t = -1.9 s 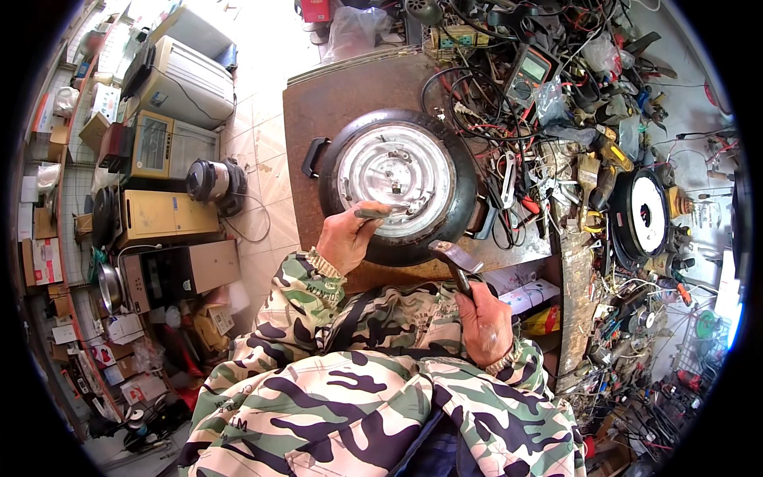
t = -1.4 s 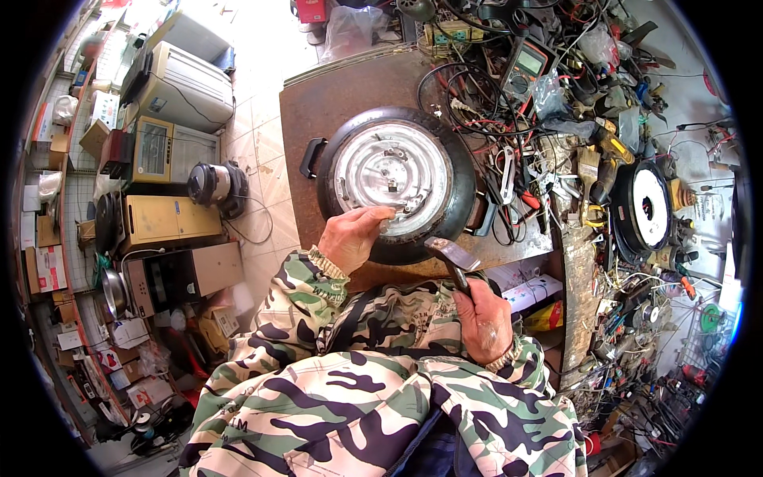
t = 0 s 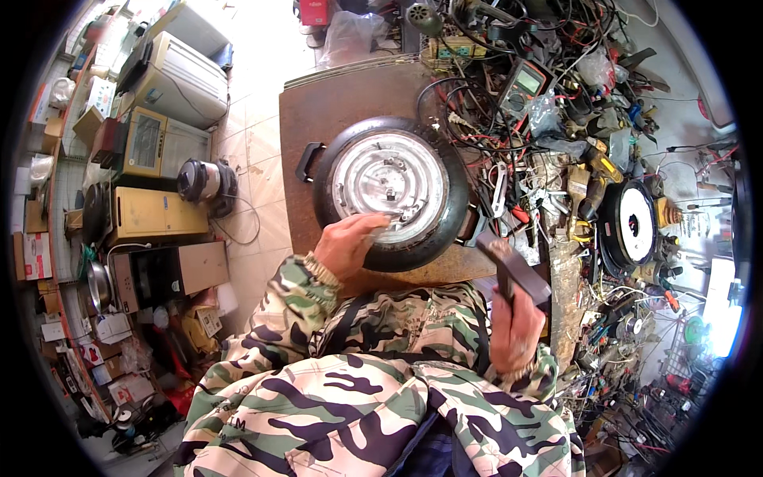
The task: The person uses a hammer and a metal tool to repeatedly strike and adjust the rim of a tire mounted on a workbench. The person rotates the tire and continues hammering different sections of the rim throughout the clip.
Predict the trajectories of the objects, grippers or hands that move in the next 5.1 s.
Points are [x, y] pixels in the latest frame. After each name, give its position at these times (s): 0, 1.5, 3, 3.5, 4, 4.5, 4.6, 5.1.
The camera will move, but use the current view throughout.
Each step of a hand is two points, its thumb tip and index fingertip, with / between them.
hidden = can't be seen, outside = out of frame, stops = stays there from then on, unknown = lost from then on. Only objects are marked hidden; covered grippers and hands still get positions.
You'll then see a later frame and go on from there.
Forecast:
short metal chisel: [384, 227] hidden [326, 239] stops
long screwdriver: hidden [511, 234] [461, 219] [462, 218] [463, 227] [463, 223] [463, 225] [468, 219]
left hand: [375, 230]/[383, 219] [318, 219]/[295, 212] [347, 191]/[336, 178] stops
right hand: [496, 293]/[498, 283] [510, 241]/[510, 231] [475, 227]/[492, 221] [472, 221]/[490, 224] [479, 238]/[500, 236] [475, 226]/[499, 226] [478, 235]/[503, 232] [477, 220]/[499, 220]

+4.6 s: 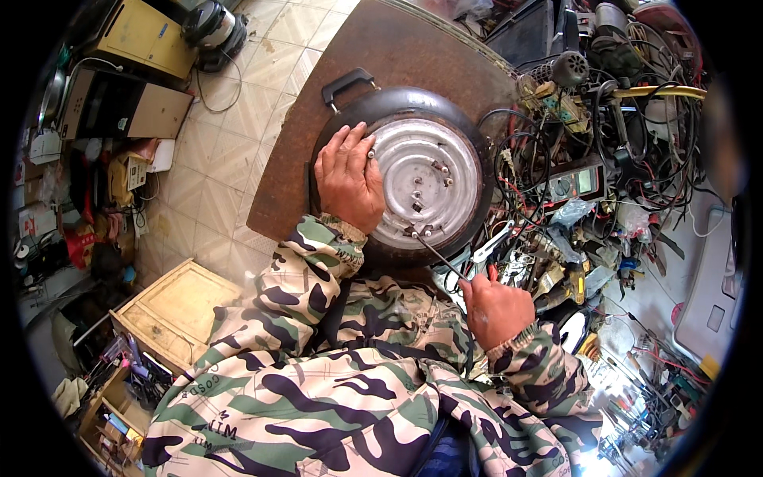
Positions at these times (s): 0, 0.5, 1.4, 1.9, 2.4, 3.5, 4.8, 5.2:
long screwdriver: [453, 266] [457, 258] [453, 262] [454, 260] [453, 267] [450, 252] [419, 315] [445, 278]
left hand: [369, 159]/[369, 135] [372, 161]/[372, 137] [369, 165]/[368, 139] [369, 165]/[367, 139] [369, 165]/[367, 139] [379, 187]/[368, 139] [303, 170]/[301, 150] [305, 189]/[294, 165]
right hand: [461, 286]/[482, 297] [466, 268]/[482, 278] [463, 280]/[483, 290] [463, 274]/[481, 281] [460, 287]/[481, 297] [460, 262]/[476, 274] [411, 323]/[411, 321] [438, 279]/[441, 278]

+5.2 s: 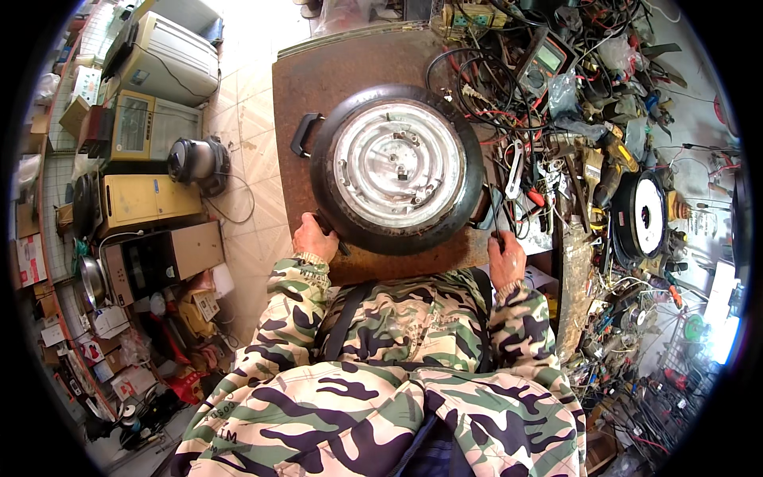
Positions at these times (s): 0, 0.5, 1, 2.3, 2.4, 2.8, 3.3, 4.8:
black electric wok with silver heating plate: [397, 168] [395, 169] [395, 169] [372, 192] [363, 196] [353, 190] [355, 154] [355, 154]
short metal chisel: [330, 235] [323, 227] hidden [266, 197] [268, 222] [290, 256] [324, 301] [336, 186]
long screwdriver: [497, 233] hidden hidden [463, 164] [463, 164] [463, 164] [446, 82] [451, 219]
left hand: [334, 231]/[314, 219] [337, 239]/[314, 222] [331, 239]/[310, 225] [281, 199]/[266, 205] [282, 223]/[269, 229] [321, 288]/[311, 301] [329, 298]/[340, 304] [353, 188]/[348, 172]
right hand: [492, 237]/[495, 235] [480, 202]/[486, 195] [492, 205]/[502, 187] [467, 220]/[482, 214] [466, 209]/[481, 201] [441, 138]/[445, 126] [449, 106]/[457, 103] [503, 230]/[507, 224]

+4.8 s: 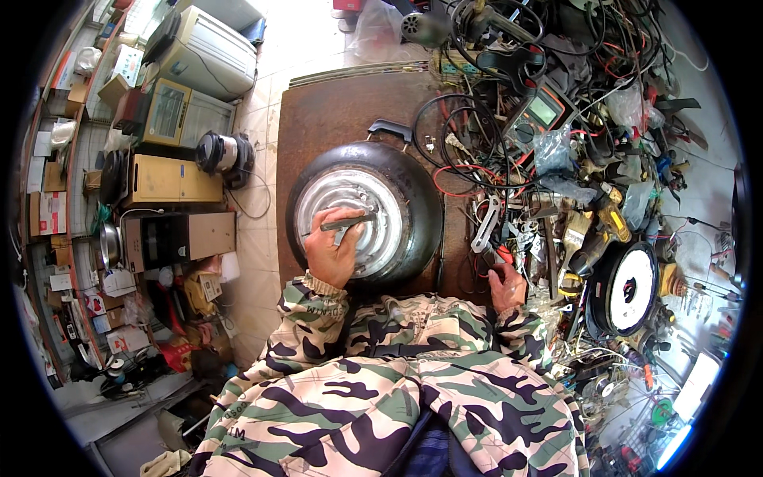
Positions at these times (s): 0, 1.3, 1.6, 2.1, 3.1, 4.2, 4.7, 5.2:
steel hammer with dark handle: [548, 235] [556, 232] [555, 229] [391, 252] [412, 283] [415, 281] [415, 276] [414, 273]
right hand: [490, 271]/[495, 266] [544, 254]/[554, 243] [549, 253]/[560, 244] [433, 298]/[434, 251] [431, 331]/[436, 290] [428, 329]/[432, 294] stops

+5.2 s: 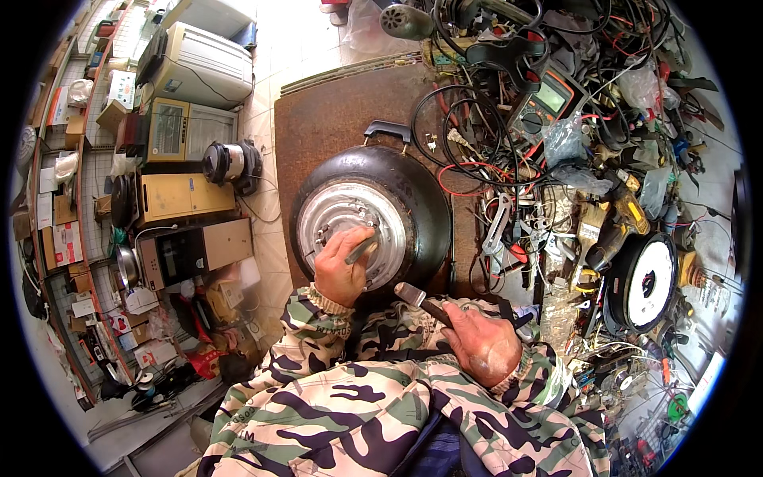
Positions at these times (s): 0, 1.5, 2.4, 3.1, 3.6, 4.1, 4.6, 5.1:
steel hammer with dark handle: [422, 302] [425, 314] [422, 303] [518, 382] [454, 296] [442, 297] [419, 272] [418, 286]
short metal chisel: [361, 248] [352, 247] [366, 246] [358, 248] [351, 249] [362, 244] [378, 242] hidden
right hand: [443, 336]/[446, 303] [447, 344]/[447, 309] [446, 334]/[447, 298] [448, 331]/[450, 294] [463, 330]/[469, 297] [456, 330]/[461, 298] [441, 311]/[442, 270] [442, 315]/[446, 276]

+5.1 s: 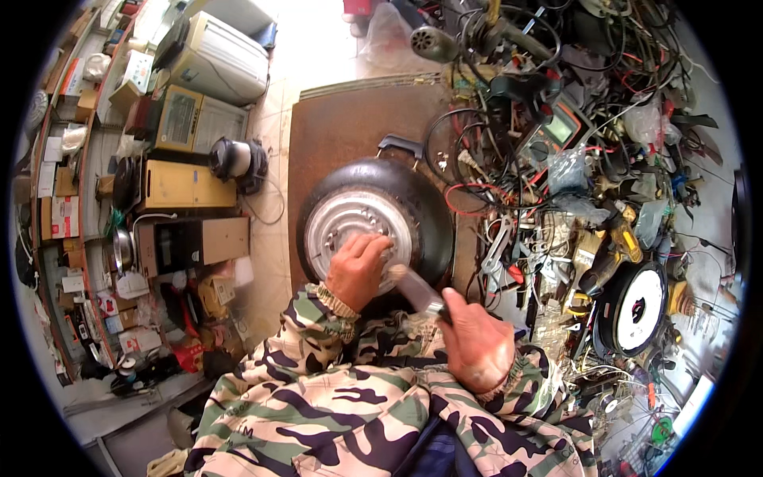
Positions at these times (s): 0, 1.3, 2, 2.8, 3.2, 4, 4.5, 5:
steel hammer with dark handle: [424, 296] [449, 308] [418, 295] [450, 313] [454, 306] [424, 308] [454, 314] [451, 313]
short metal chisel: hidden [385, 254] [377, 257] [368, 259] [383, 257] [370, 261] stops
left hand: [382, 255]/[389, 240] [380, 261]/[390, 243] [381, 260]/[392, 244] [374, 260]/[380, 248] [379, 263]/[386, 245] [379, 263]/[388, 250] [371, 262]/[376, 253] [372, 263]/[378, 252]
right hand: [444, 325]/[453, 288] [459, 341]/[467, 309] [447, 330]/[455, 295] [462, 344]/[468, 318] [460, 340]/[470, 307] [450, 335]/[453, 295] [463, 347]/[470, 322] [461, 346]/[468, 319]

